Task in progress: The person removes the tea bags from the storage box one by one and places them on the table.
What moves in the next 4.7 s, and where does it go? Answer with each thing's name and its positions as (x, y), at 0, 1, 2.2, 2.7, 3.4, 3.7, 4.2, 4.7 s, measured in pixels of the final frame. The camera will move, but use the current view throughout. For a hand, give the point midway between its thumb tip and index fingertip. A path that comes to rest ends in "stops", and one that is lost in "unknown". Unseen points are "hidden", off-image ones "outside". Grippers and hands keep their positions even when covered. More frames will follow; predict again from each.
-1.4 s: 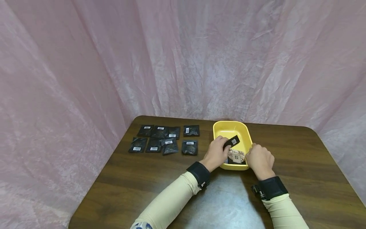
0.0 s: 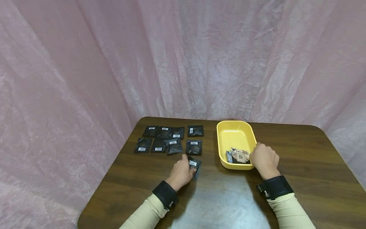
left hand: (190, 163) (187, 161) (208, 148) (239, 149) (240, 162) (241, 159) (235, 155) (231, 151)

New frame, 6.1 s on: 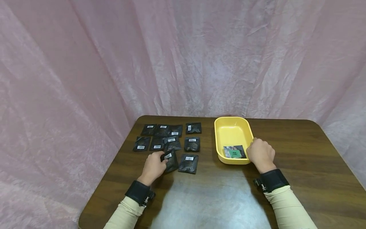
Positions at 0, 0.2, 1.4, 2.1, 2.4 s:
left hand: (165, 156) (165, 156) (165, 156) (183, 149) (207, 146)

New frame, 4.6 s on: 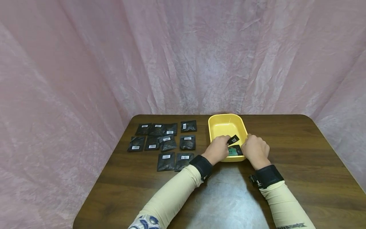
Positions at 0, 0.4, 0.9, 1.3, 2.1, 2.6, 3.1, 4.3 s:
black tea bag with green front: (232, 141) (229, 140) (211, 149) (167, 153) (146, 162) (148, 161) stops
left hand: (227, 143) (226, 140) (209, 148) (168, 154) (144, 164) (141, 159) (143, 160) (154, 152)

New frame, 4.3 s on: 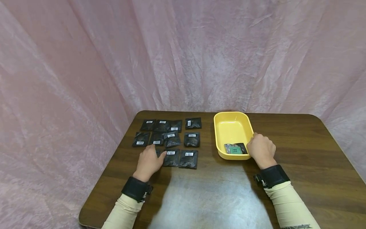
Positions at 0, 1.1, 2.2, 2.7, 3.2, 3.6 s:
black tea bag with green front: (236, 149) (236, 149) (240, 147) (240, 143) (238, 134) (228, 132)
left hand: (158, 148) (236, 144) (234, 147) (232, 149) (232, 139) (223, 133)

